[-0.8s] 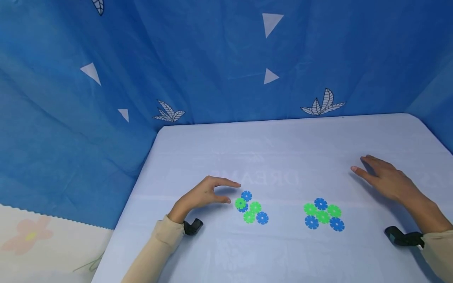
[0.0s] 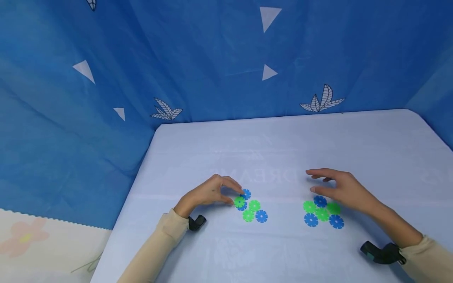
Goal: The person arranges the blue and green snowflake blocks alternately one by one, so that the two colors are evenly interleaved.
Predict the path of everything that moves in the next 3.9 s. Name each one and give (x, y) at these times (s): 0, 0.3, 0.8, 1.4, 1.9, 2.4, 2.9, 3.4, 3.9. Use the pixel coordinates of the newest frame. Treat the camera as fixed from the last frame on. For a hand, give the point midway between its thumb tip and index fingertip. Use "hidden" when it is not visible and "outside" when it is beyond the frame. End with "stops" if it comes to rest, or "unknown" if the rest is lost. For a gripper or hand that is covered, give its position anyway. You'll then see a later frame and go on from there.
green snowflake block: (239, 202) (239, 202) (239, 202) (240, 202) (239, 202) (239, 202) (238, 191) (238, 175) (236, 160)
left hand: (238, 202) (239, 201) (240, 204) (240, 205) (241, 205) (240, 205) (239, 194) (238, 176) (236, 159)
right hand: (311, 182) (295, 196) (275, 215) (263, 221) (261, 222) (259, 222) (258, 227) stops

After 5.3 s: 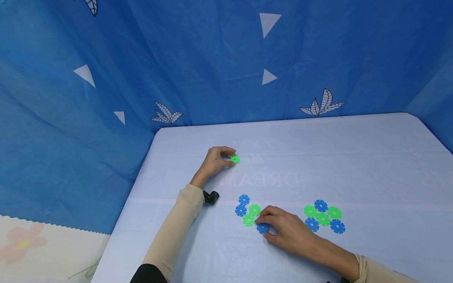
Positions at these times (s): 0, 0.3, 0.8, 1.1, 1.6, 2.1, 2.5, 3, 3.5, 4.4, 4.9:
blue snowflake block: hidden (262, 228) (263, 228) (263, 229) (263, 228) (267, 213) (270, 196) (266, 185) (259, 176) (249, 167) (247, 164)

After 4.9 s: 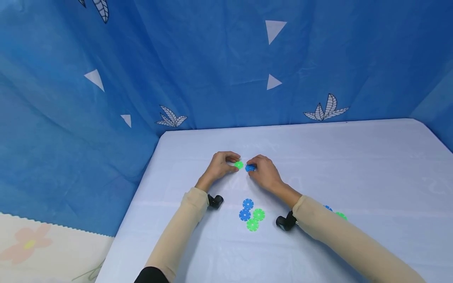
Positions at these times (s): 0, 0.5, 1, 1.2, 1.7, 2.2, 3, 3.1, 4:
left hand: (239, 164) (239, 164) (239, 164) (239, 164) (239, 164) (239, 164) (249, 165) stops
right hand: (248, 168) (248, 166) (249, 166) (249, 167) (254, 179) (258, 202) (258, 219) stops

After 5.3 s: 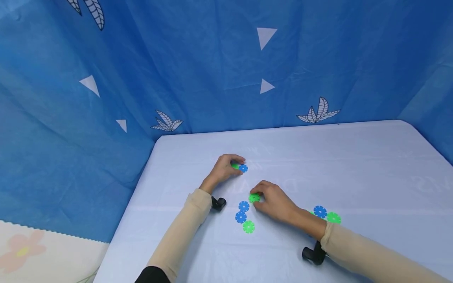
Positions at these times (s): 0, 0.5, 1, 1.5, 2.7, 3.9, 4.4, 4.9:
green snowflake block: (254, 198) (253, 187) (251, 178) (254, 171) stops
right hand: (252, 201) (250, 190) (248, 180) (252, 172) (253, 169) (252, 187) (243, 209) (244, 211)

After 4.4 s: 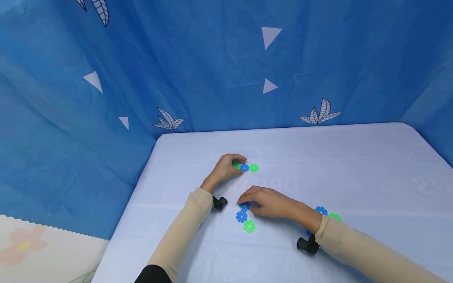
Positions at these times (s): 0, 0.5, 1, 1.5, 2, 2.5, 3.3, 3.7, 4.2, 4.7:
blue snowflake block: (245, 206) (247, 206) (248, 207) (250, 208) (252, 207) (260, 195) (263, 179) (263, 173) (263, 170) (264, 169)
left hand: (245, 167) (246, 166) (254, 166) stops
right hand: (245, 208) (245, 210) (247, 211) (248, 212) (250, 211) (257, 197) (261, 180) (262, 174) (263, 171) (263, 170)

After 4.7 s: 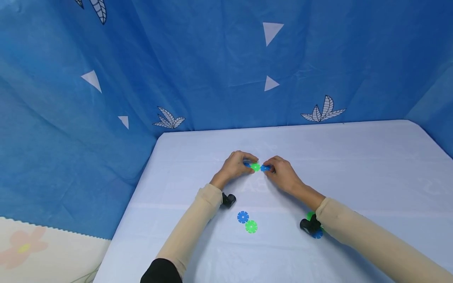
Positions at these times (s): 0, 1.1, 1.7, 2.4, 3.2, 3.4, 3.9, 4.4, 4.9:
left hand: (257, 167) (256, 167) (257, 167) (257, 167) (265, 166) stops
right hand: (265, 169) (262, 176) (246, 214) (243, 222) (249, 231) stops

